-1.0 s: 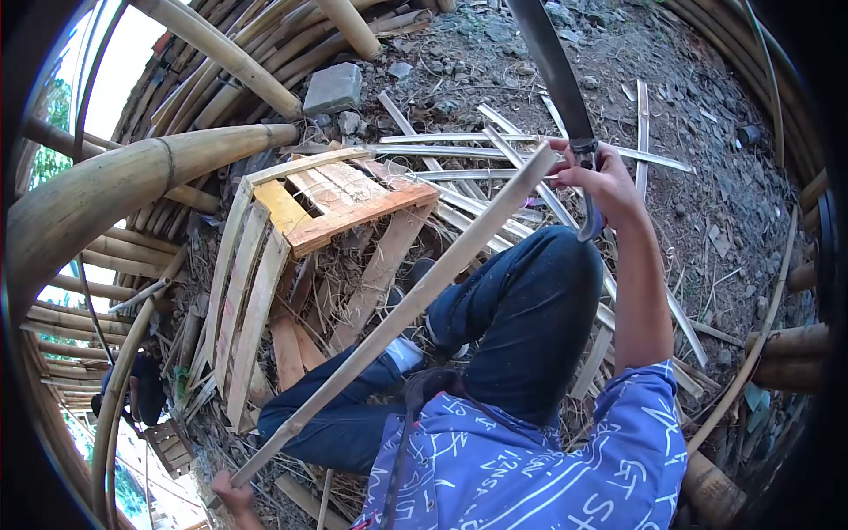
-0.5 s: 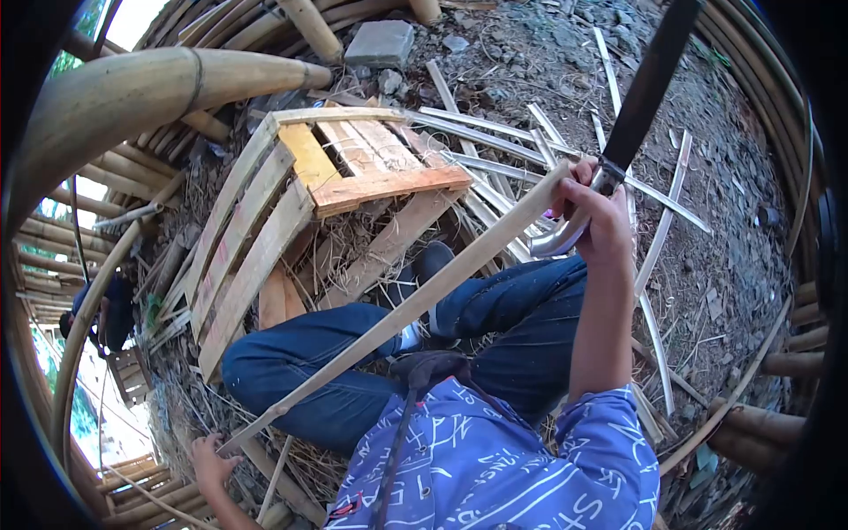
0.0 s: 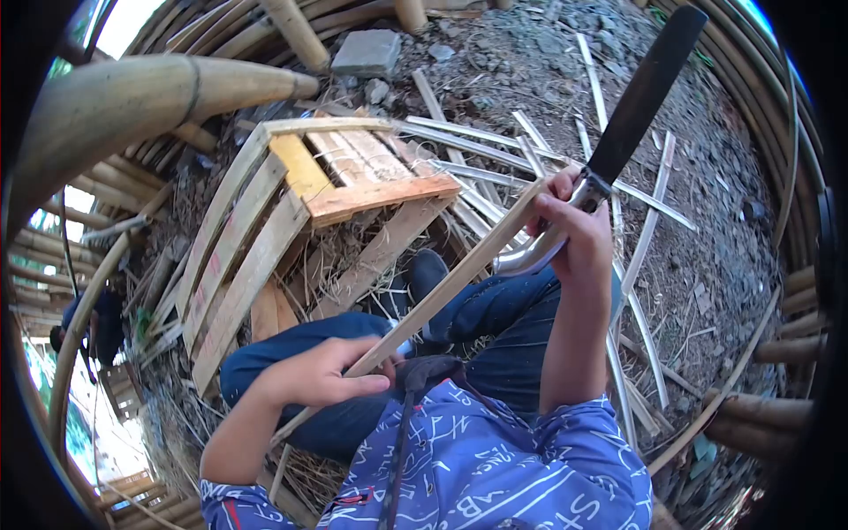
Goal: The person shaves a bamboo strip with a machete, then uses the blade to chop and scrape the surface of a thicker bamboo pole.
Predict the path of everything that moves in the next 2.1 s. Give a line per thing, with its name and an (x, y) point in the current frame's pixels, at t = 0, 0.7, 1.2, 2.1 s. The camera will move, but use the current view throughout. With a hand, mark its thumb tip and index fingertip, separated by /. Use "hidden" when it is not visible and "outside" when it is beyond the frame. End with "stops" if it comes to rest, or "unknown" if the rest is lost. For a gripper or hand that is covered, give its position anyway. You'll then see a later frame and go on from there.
machete with dark blade: (624, 132) (428, 172) (472, 214) (561, 199)
long flat bamboo strip: (419, 315) (418, 315) (437, 355) (426, 345)
left hand: (387, 387)/(390, 353) (405, 356)/(399, 367) (418, 390)/(415, 388) (404, 380)/(405, 400)
right hand: (537, 196)/(561, 189) (534, 310)/(540, 303) (583, 292)/(592, 277) (505, 326)/(516, 323)

